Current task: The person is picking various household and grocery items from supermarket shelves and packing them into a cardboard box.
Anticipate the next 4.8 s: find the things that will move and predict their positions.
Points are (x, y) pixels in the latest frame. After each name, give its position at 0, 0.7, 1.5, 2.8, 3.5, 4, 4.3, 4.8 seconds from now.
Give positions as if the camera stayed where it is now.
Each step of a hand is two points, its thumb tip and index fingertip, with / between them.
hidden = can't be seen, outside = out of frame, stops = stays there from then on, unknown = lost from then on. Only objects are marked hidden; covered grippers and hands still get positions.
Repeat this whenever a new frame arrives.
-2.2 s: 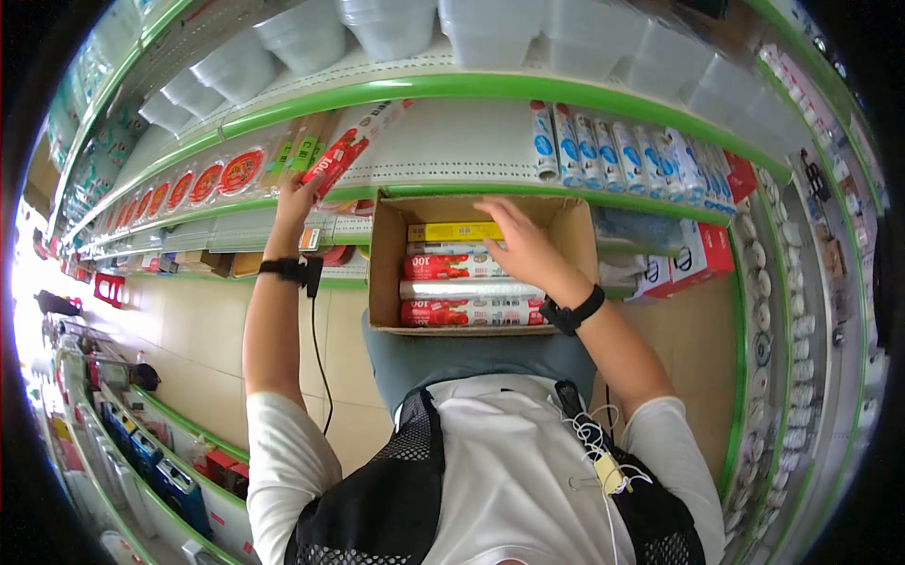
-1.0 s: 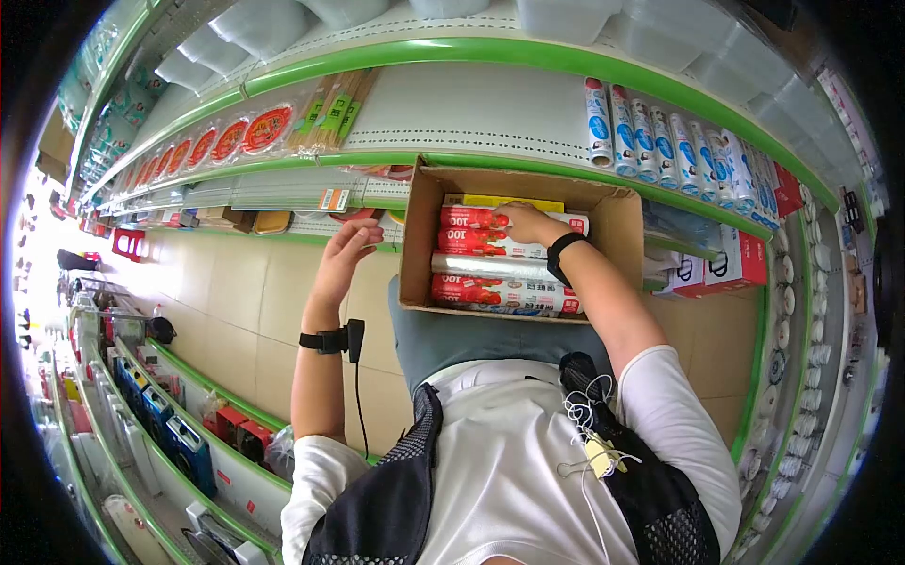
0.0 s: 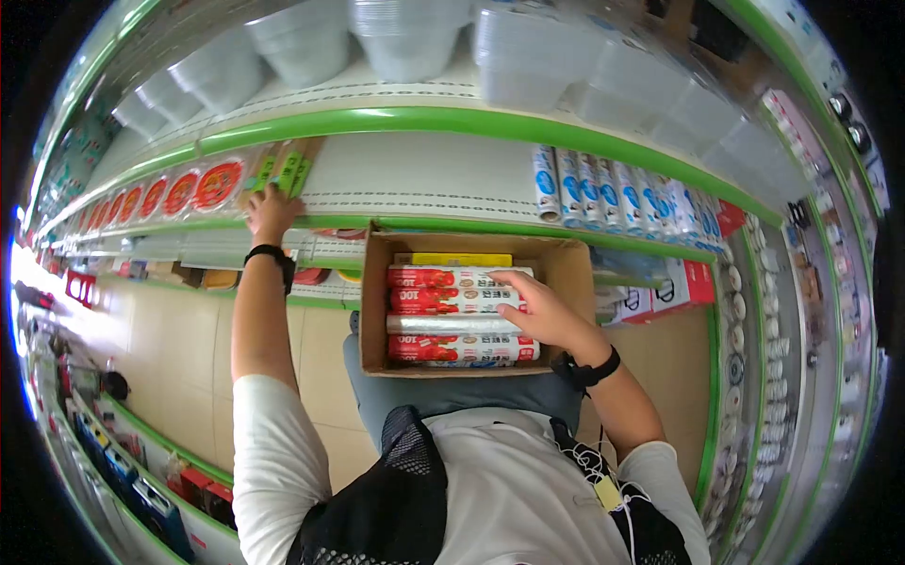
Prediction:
white and blue bag roll with red end: (546, 184) (546, 184) (545, 175) (444, 252) (457, 270) stops
white and blue bag roll with red end: (570, 188) (570, 188) (570, 188) (570, 188) (570, 188) (571, 182) (557, 197) (466, 273)
left hand: (299, 200)/(272, 181) (299, 194)/(266, 176) (407, 255)/(419, 255) (391, 262)/(404, 263) (393, 263)/(408, 265) (391, 264)/(408, 265) (390, 263)/(408, 265) (383, 265)/(400, 267)
right hand: (502, 307)/(494, 276) (555, 266)/(556, 241) (551, 193)/(565, 179) (482, 258)/(493, 249) (504, 263)/(505, 254) (568, 215)/(587, 199) (604, 203)/(590, 210) (518, 249)/(513, 254)

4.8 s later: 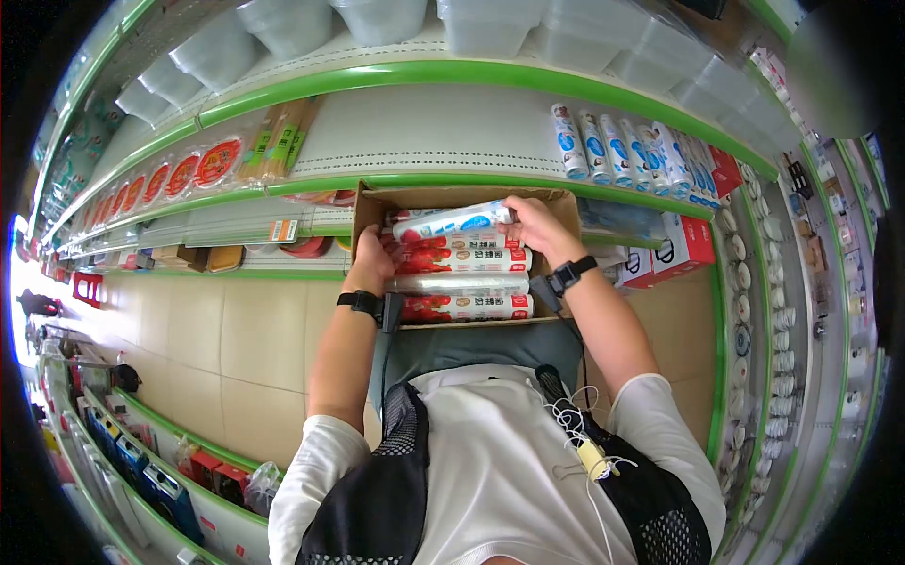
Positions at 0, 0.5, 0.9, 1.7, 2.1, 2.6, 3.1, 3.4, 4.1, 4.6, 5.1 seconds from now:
white and blue bag roll with red end: (452, 222) (428, 218) stops
white and blue bag roll: (595, 148) (595, 148) (593, 142) (444, 234) (425, 243) (432, 244) stops
white and blue bag roll: (568, 143) (568, 143) (568, 143) (568, 143) (568, 143) (562, 139) (504, 165) (466, 234) (433, 258) (432, 271) (432, 271)
left hand: (376, 222)/(393, 225) (380, 220)/(398, 223) (380, 219)/(397, 222) (377, 220)/(394, 221) (383, 213)/(397, 212) (400, 222)/(412, 225) (400, 224)/(414, 235) (394, 222)/(411, 230) (395, 217)/(405, 218) (407, 226)/(416, 228) (403, 229)/(407, 232)
right hand: (504, 197)/(499, 203) (474, 215)/(474, 214) (560, 161)/(577, 140) (474, 231)/(468, 221) (457, 240)/(450, 227) (560, 146)/(575, 129) (552, 189)/(547, 170) (511, 230)/(510, 214) (466, 258)/(474, 249) (483, 211)/(489, 210) (612, 171)/(632, 150)

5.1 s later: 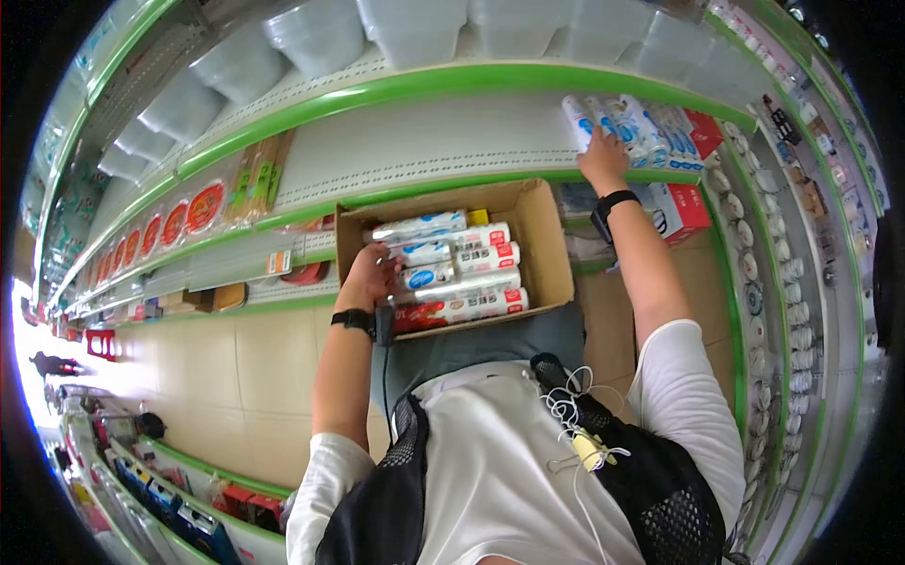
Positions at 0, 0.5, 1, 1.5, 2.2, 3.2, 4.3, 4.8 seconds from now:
white and blue bag roll: (581, 124) (504, 160) (413, 305) (424, 299) stops
white and blue bag roll: (605, 124) (605, 124) (605, 124) (576, 122) (473, 235) (414, 318) stops
white and blue bag roll: (645, 130) (645, 130) (645, 130) (645, 130) (645, 130) (645, 130) (640, 119) (498, 217)
left hand: (384, 244)/(389, 246) (331, 231)/(345, 228) (328, 249)/(342, 245) (335, 249)/(351, 244) (328, 249)/(342, 245) (346, 239)/(362, 237) (389, 255)/(400, 261) (418, 284)/(417, 287)
right hand: (583, 151)/(599, 127) (560, 167)/(553, 152) (443, 300)/(443, 287) (547, 127)/(559, 113) (524, 234)/(514, 207) (450, 294)/(437, 282) (641, 126)/(658, 115) (512, 218)/(530, 198)

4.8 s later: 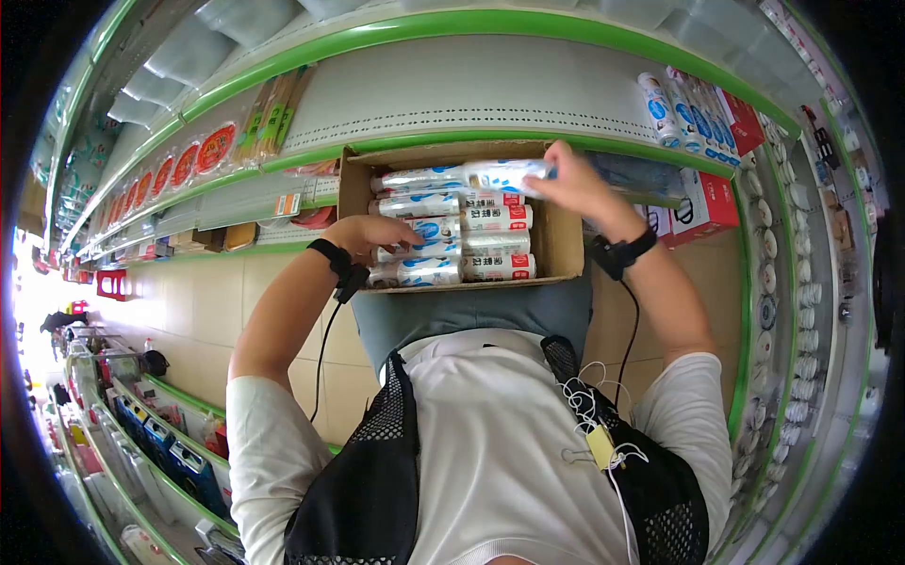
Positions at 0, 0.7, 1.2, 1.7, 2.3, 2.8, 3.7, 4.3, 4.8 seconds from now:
white and blue bag roll: (417, 273) (417, 273) (421, 261) (489, 206) (502, 235) stops
white and blue bag roll: (509, 175) (472, 236) stops
white and blue bag roll: (659, 110) (659, 110) (659, 110) (659, 110) (659, 110) (658, 105) (445, 242) (423, 265) (480, 179)
left hand: (420, 238)/(420, 240) (417, 274)/(416, 255) (414, 266)/(418, 245) (484, 193)/(482, 199) (451, 184)/(462, 187) (387, 188)/(400, 187) (368, 197)/(382, 193) (373, 192)/(387, 189) (377, 191)/(392, 188)
right hand: (526, 178)/(548, 160) (482, 244)/(482, 227) (495, 201)/(496, 192) (486, 189)/(505, 160) (499, 213)/(509, 194) (658, 123)/(675, 110) (490, 234)/(476, 209) (473, 263)/(456, 238) (515, 175)/(519, 149)

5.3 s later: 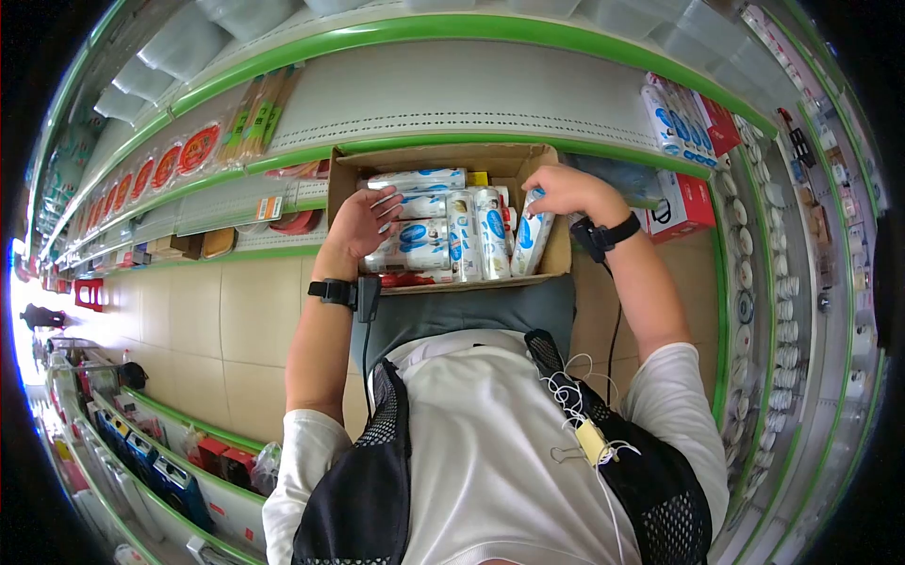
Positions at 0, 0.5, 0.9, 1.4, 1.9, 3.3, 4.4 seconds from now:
white and blue bag roll: (532, 232) (531, 234) (571, 224) stops
white and blue bag roll: (660, 120) (660, 120) (660, 120) (661, 117) (639, 109) (416, 273) (401, 187)
right hand: (532, 208)/(527, 189) (521, 193)/(513, 183) (522, 179)/(515, 163) (661, 138)/(677, 127) (683, 116)/(682, 113) (451, 275)/(450, 256) (442, 190)/(433, 174)

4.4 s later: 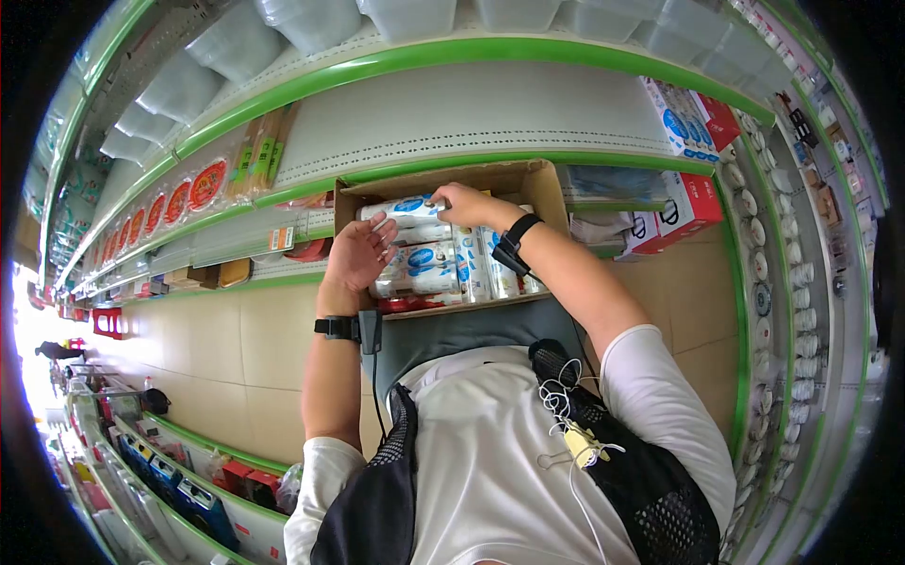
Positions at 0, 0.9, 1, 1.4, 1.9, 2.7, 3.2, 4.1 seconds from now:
white and blue bag roll: (404, 213) (413, 276) (419, 295) stops
long white and blue wrap box: (670, 120) (670, 120) (670, 120) (670, 120) (670, 120) (648, 110) (606, 101) (447, 212)
long white and blue wrap box: (686, 123) (686, 123) (686, 123) (686, 123) (686, 123) (665, 109) (626, 100) (606, 103)
long white and blue wrap box: (700, 127) (700, 127) (700, 127) (700, 127) (700, 127) (681, 110) (645, 102) (641, 103)
left hand: (367, 220)/(382, 213) (358, 213)/(378, 207) (361, 211)/(381, 203) (371, 214)/(389, 210) (375, 212)/(391, 205) (375, 216)/(389, 208) (356, 230)/(373, 221) (324, 255)/(341, 244)
right hand: (443, 214)/(435, 199) (460, 277)/(447, 252) (460, 288)/(443, 265) (485, 211)/(481, 205) (677, 133)/(705, 124) (650, 133)/(671, 107) (620, 131)/(631, 103) (527, 215)/(508, 185)

